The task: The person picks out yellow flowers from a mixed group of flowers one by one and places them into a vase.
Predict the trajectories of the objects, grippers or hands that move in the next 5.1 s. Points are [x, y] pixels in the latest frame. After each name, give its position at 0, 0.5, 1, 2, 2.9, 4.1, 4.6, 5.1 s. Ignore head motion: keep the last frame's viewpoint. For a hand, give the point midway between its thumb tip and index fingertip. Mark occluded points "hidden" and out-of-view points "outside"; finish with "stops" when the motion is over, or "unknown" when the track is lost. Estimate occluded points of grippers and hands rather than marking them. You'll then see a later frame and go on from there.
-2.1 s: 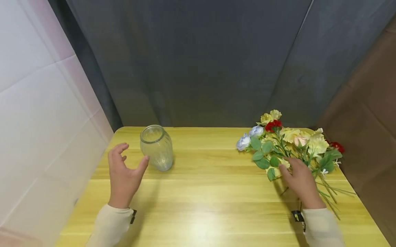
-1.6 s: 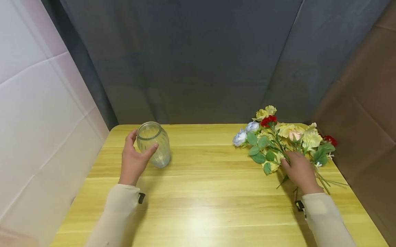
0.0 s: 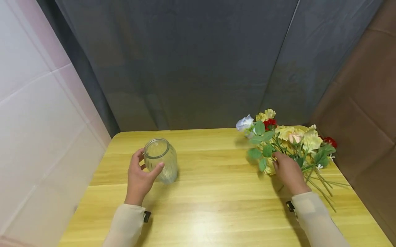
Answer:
clear glass vase: [161, 161] [164, 164] [169, 170] stops
pale blue rose: [262, 144] [265, 142] [248, 141] [222, 156] stops
red carnation: [282, 149] [282, 149] [282, 149] [282, 149] [282, 149] [286, 152] [283, 150] [265, 150]
left hand: [147, 155] [150, 160] [156, 167] stops
right hand: [263, 159] [255, 154] [236, 154] [223, 161] [282, 151] [285, 167] [276, 161] [259, 163]

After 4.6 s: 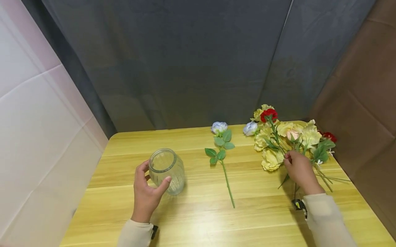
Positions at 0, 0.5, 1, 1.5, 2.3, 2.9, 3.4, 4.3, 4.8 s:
red carnation: [282, 147] [264, 147] [237, 157] stops
peach rose: [295, 147] [295, 147] [295, 147] [295, 147] [296, 158] [300, 155] [296, 146] [249, 152] [250, 155]
right hand: [275, 158] [258, 161] [234, 172] [246, 168] [285, 175] [290, 170] [287, 159] [242, 162] [247, 162]

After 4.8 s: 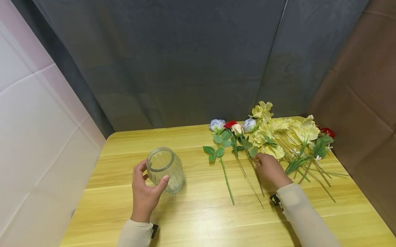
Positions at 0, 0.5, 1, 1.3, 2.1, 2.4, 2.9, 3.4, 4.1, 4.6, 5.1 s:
clear glass vase: [165, 170] [165, 170] [165, 170] [165, 170] [165, 169] [165, 170] [165, 170] [165, 170] [165, 170] [168, 169] [175, 168]
yellow iris flower: [265, 126] [265, 126] [265, 126] [266, 126] [271, 110] [270, 112] [267, 111] [268, 103] [264, 110] [257, 109] [259, 107]
yellow iris flower: [262, 110] [262, 110] [262, 110] [262, 110] [268, 96] [270, 93] [272, 96] [261, 107] stops
left hand: [151, 168] [151, 168] [151, 167] [151, 167] [151, 167] [151, 167] [151, 167] [151, 167] [151, 167] [155, 166] [161, 166]
right hand: [246, 159] [266, 136] [266, 135] [264, 137] [269, 127] [269, 126] [266, 126] [262, 119] [249, 125] [241, 126] [238, 124]

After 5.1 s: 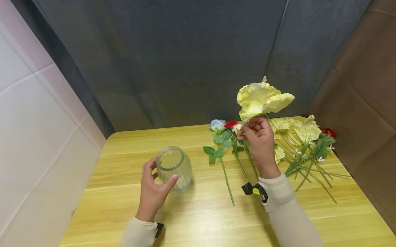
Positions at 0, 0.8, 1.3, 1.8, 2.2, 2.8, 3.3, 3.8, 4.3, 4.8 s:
clear glass vase: [174, 169] [181, 169] [181, 169] [180, 169] [181, 169] [182, 174] stops
yellow iris flower: [258, 108] [237, 116] [216, 126] [205, 132] [199, 135] [173, 161] stops
left hand: [161, 166] [168, 166] stops
right hand: [237, 125] [214, 130] [196, 142] [188, 147] [184, 148] [197, 158] [250, 141] [273, 126] [268, 129] [266, 123]

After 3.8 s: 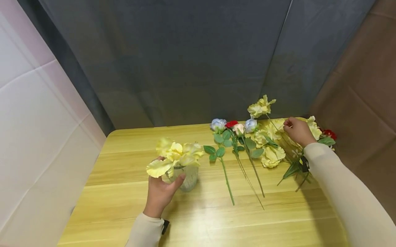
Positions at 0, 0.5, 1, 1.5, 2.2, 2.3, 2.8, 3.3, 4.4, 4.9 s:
yellow iris flower: [262, 109] [264, 110] [268, 103] [268, 94] [285, 94] [291, 99] [306, 119] [297, 126] [254, 123] [231, 124]
right hand: [274, 126] [268, 129] [267, 123] [264, 114] [257, 118] [257, 119] [256, 131] [244, 136] [211, 139] [192, 144]

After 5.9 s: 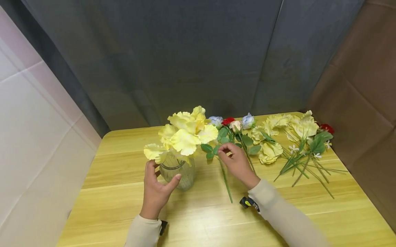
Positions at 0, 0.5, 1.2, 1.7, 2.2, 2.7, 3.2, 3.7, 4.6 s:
pale blue rose: [267, 137] [267, 137] [267, 137] [267, 137] [272, 128] [278, 115] [277, 103] [256, 121] [246, 148]
right hand: [210, 151] [254, 145] [270, 146] [270, 145] [272, 138] [274, 129] [269, 122] [250, 138] [256, 156]

